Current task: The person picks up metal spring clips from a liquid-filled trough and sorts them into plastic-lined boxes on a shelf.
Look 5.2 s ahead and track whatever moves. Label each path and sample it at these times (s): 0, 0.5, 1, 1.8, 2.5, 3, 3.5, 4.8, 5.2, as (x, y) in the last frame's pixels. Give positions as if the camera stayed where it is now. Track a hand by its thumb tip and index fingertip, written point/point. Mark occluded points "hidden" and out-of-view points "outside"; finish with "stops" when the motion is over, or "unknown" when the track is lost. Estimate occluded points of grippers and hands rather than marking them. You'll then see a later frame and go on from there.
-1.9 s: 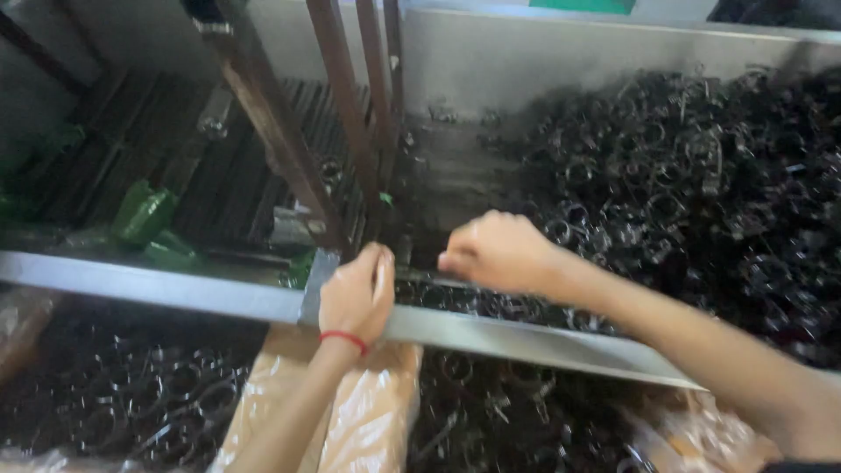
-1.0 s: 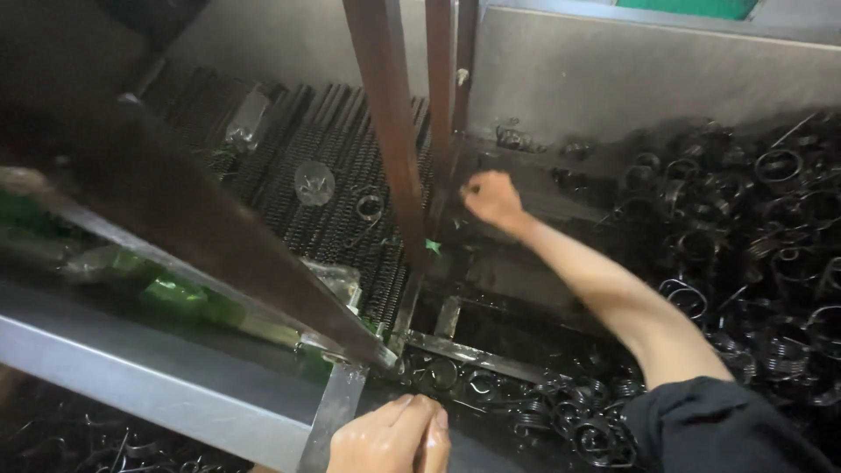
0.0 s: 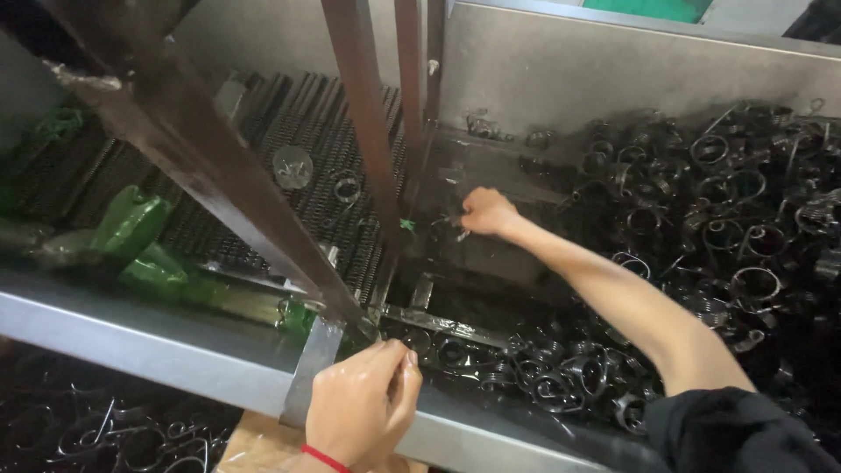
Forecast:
black coiled spring clip: (460, 223) (444, 236) (432, 251) outside outside outside stops
black coiled spring clip: hidden hidden hidden hidden hidden hidden (590, 366) (713, 248) outside
left hand: (408, 359)/(397, 383) (410, 360)/(398, 388) (407, 362)/(394, 389) (412, 345)/(403, 346) (403, 343)/(392, 367) (409, 356)/(394, 378) (412, 355)/(395, 373) (408, 354)/(393, 371) (398, 357)/(384, 391)
right hand: (466, 221)/(473, 225) (447, 239)/(452, 238) (450, 251)/(441, 257) outside outside outside (584, 427)/(596, 394) (699, 270)/(732, 273) (838, 247)/outside

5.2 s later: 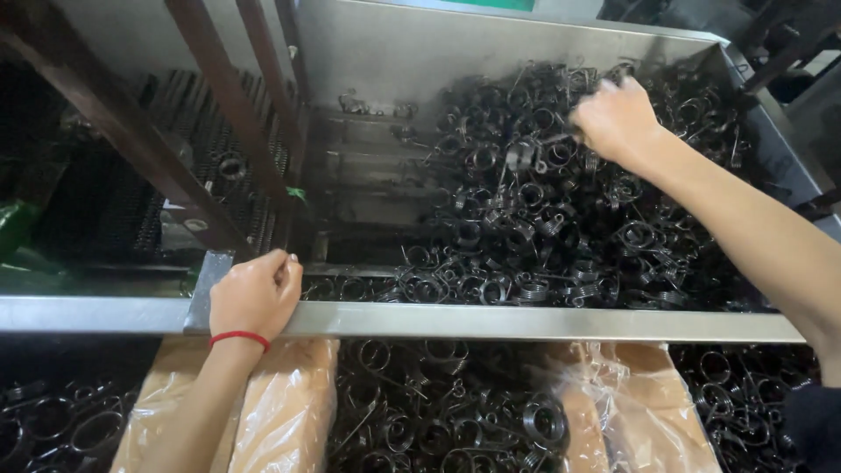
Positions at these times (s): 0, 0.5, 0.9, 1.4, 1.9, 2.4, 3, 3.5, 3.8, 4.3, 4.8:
black coiled spring clip: (578, 116) (535, 157) (487, 161) (440, 171) (394, 182) (532, 325) (539, 347) hidden hidden hidden hidden
bunch of black spring clips: hidden hidden hidden hidden hidden hidden hidden hidden hidden (426, 279) (491, 65)
left hand: (288, 264)/(281, 293) (295, 265)/(286, 287) (296, 265)/(290, 283) (297, 263)/(287, 286) (295, 263)/(290, 282) (291, 257)/(285, 288) (292, 258)/(286, 282) (303, 263)/(294, 279) (298, 269)/(285, 290) (290, 275)/(279, 300) (290, 271)/(279, 299)
right hand: (580, 139)/(587, 139) (555, 219)/(566, 219) (500, 165)/(494, 172) (407, 258)/(414, 251) (389, 189)/(400, 200) (545, 347)/(524, 342) (555, 373)/(546, 377) (478, 294)/(475, 292) (420, 302)/(393, 267) (443, 286)/(427, 284) (501, 71)/(477, 50)

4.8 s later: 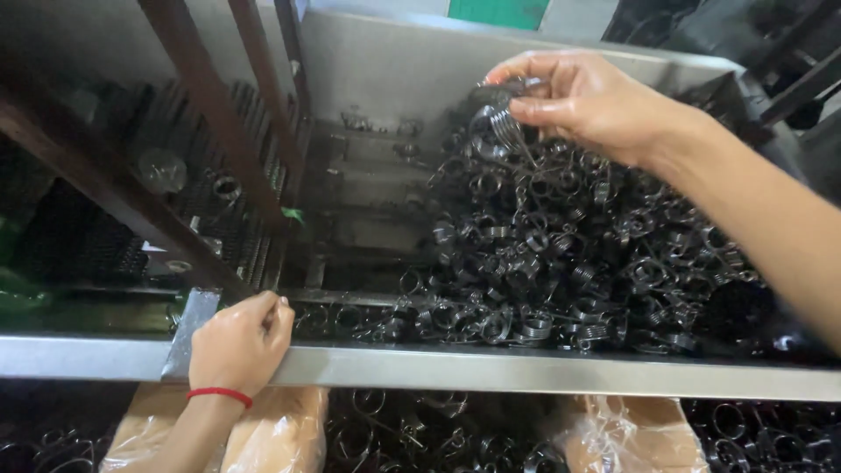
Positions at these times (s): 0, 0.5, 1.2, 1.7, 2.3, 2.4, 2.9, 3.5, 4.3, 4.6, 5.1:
bunch of black spring clips: (502, 116) outside (500, 469) (475, 427) outside (488, 449) (503, 470) hidden hidden hidden hidden
bunch of black spring clips: hidden hidden hidden hidden hidden hidden hidden (405, 288) (404, 237) (473, 287) (475, 438)
left hand: (278, 310)/(265, 340) (287, 294)/(275, 309) (287, 299)/(284, 302) (284, 296)/(277, 321) (289, 297)/(284, 312) (288, 294)/(283, 312) (293, 299)/(288, 310) (288, 304)/(276, 327) (289, 303)/(276, 325) (288, 302)/(273, 325) (286, 296)/(284, 303)
right hand: (511, 114)/(485, 89) outside/(468, 446) (516, 457)/(515, 448) (478, 446)/(464, 424) (489, 453)/(482, 449) (493, 428)/(494, 425) (518, 350)/(506, 344) (420, 308)/(415, 295) (414, 227)/(396, 218) (526, 308)/(484, 310) (464, 442)/(456, 437)

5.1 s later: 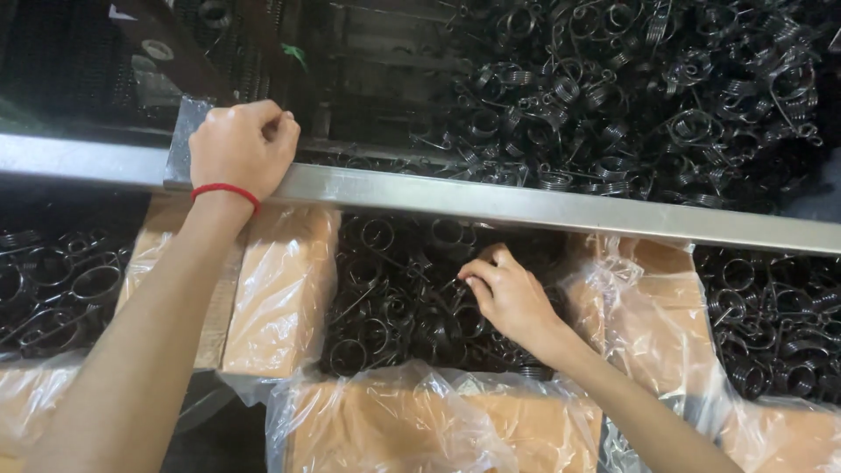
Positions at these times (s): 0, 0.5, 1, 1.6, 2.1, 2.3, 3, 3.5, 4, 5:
bunch of black spring clips: (478, 280) (457, 325) hidden hidden hidden hidden hidden hidden hidden hidden
tangled bunch of black spring clips: hidden hidden hidden hidden hidden (393, 182) (424, 124) (410, 92) (396, 109) (430, 39)
left hand: (286, 122)/(284, 132) (288, 121)/(287, 132) (287, 125)/(277, 155) (283, 130)/(273, 161) (282, 123)/(275, 154) (282, 121)/(275, 154) (282, 129)/(270, 161) (284, 127)/(272, 157) (286, 121)/(281, 148) (290, 124)/(278, 151)
right hand: (468, 283)/(461, 279) (449, 359)/(460, 356) (450, 296)/(423, 291) (425, 177)/(420, 178) (406, 193)/(396, 171) (408, 189)/(401, 168) (438, 105)/(421, 112) (415, 88)/(418, 84) (395, 99)/(402, 104) (447, 25)/(469, 38)

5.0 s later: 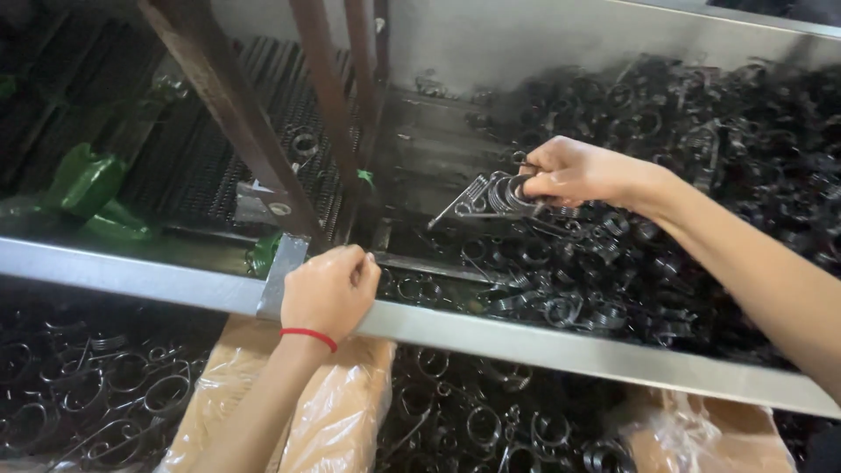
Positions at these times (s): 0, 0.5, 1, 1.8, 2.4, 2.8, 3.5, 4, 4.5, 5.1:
tangled bunch of black spring clips: (502, 196) (590, 393) outside (548, 424) (584, 433) (568, 458) hidden hidden hidden hidden
black coiled spring clip: hidden hidden hidden hidden hidden hidden (443, 243) (416, 206) (415, 218) (584, 375)
left hand: (370, 261)/(355, 282) (364, 259)/(351, 278) (365, 248)/(353, 268) (362, 253)/(357, 260) (363, 256)/(360, 260) (366, 250)/(351, 270) (371, 265)/(360, 283) (369, 265)/(360, 286) (371, 264)/(361, 285) (366, 260)/(357, 277)
right hand: (520, 189)/(540, 201) (615, 387)/(597, 401) outside/(597, 455) (558, 441)/(555, 429) (573, 443)/(580, 424) outside (448, 251)/(452, 248) (423, 214)/(421, 215) (422, 227)/(423, 230) (597, 410)/(600, 402)

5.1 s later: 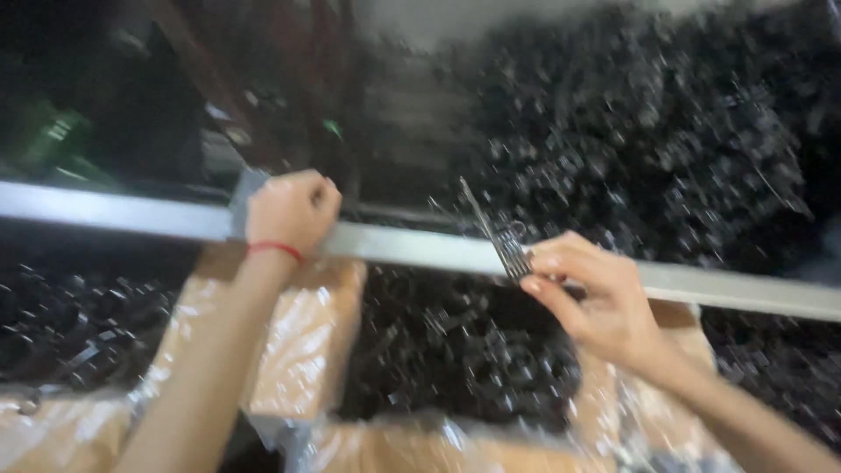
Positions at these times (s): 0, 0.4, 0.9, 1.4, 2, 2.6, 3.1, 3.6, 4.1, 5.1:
black coiled spring clip: (511, 254) (563, 406) hidden hidden hidden hidden hidden hidden hidden hidden
black coiled spring clip: hidden hidden hidden hidden hidden hidden (399, 155) (395, 136) (387, 143) (538, 306)
left hand: (327, 184)/(320, 203) (325, 183)/(318, 201) (328, 187)/(322, 202) (337, 198)/(325, 217) (332, 196)/(313, 223) (331, 194)/(312, 220) (330, 193)/(311, 220) (336, 198)/(323, 219) (336, 199)/(324, 220) (326, 185)/(311, 213)
right hand: (522, 282)/(525, 275) (571, 413)/(547, 407) (570, 403)/(534, 394) (451, 179)/(456, 179) (399, 217)/(410, 213) (388, 242)/(390, 235) (407, 163)/(409, 166) (397, 146)/(400, 146) (385, 148)/(388, 144) (521, 323)/(526, 329)

